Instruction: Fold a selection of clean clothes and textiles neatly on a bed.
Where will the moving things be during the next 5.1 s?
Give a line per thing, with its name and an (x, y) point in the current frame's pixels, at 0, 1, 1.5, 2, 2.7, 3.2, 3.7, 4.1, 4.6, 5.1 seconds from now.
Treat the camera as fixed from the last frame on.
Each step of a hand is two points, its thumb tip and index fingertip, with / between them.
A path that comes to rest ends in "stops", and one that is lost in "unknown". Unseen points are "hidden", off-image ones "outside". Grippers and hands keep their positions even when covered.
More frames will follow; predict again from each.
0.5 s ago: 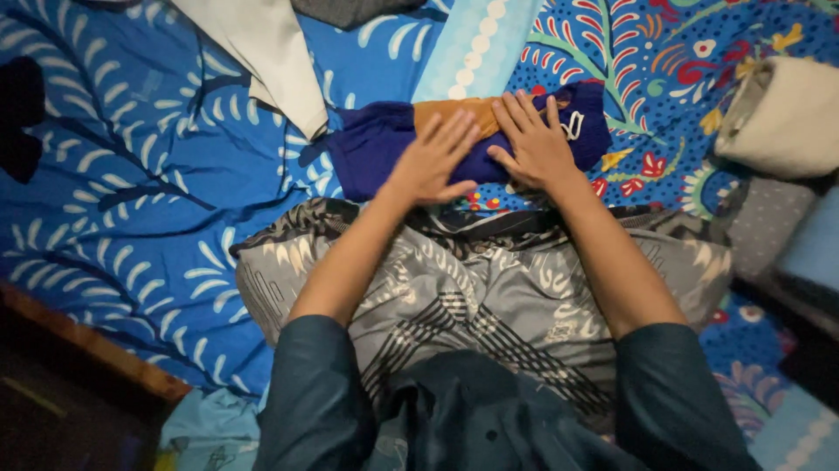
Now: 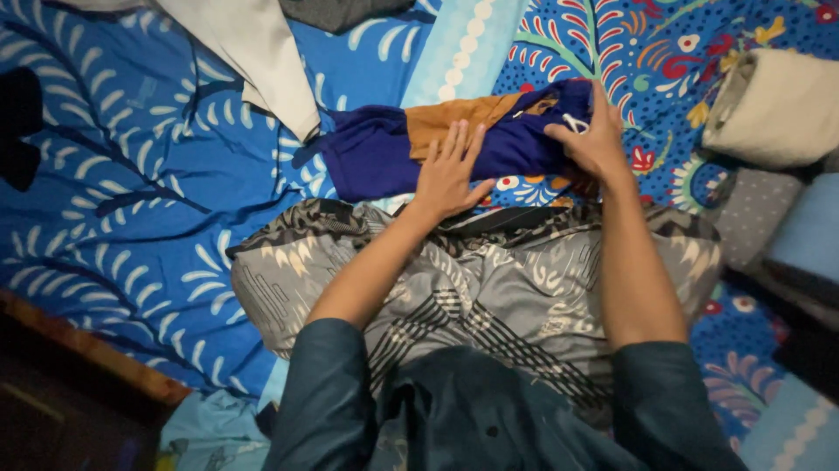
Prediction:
purple shorts with orange panel: (459, 140) (439, 145) (425, 143) (426, 145) (426, 139) (439, 142) (419, 142) stops
left hand: (495, 184)/(482, 127) (502, 169)/(474, 120) (491, 160)/(463, 128) (482, 150)/(461, 135) (474, 152)/(469, 130) (503, 147)/(467, 118) (444, 135)/(428, 125) (432, 134)/(415, 128) (421, 140)/(386, 127) (410, 133)/(389, 130)
right hand: (548, 132)/(597, 83) (506, 99)/(540, 77) (499, 112)/(491, 94) (509, 106)/(491, 104) (497, 104)/(506, 112) (489, 109)/(522, 105) (483, 98)/(469, 105) (460, 120)/(464, 125) (433, 137)/(467, 116) (434, 130)/(460, 104)

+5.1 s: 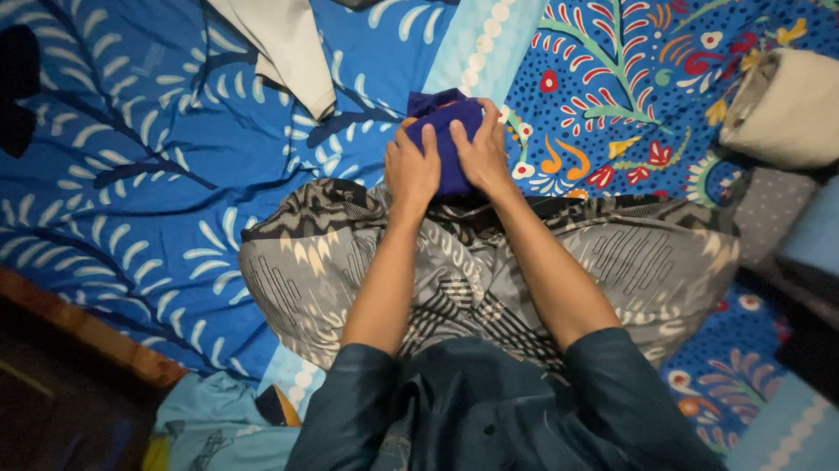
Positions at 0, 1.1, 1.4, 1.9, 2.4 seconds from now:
purple shorts with orange panel: (446, 140) (461, 148) (474, 154) (647, 165) outside
left hand: (431, 128)/(408, 123) (422, 139)/(404, 139) (442, 148)/(414, 146) (612, 161)/(605, 115) outside
right hand: (455, 125)/(484, 99) (443, 188)/(487, 160) (474, 170)/(530, 156) (641, 201)/(736, 180) outside

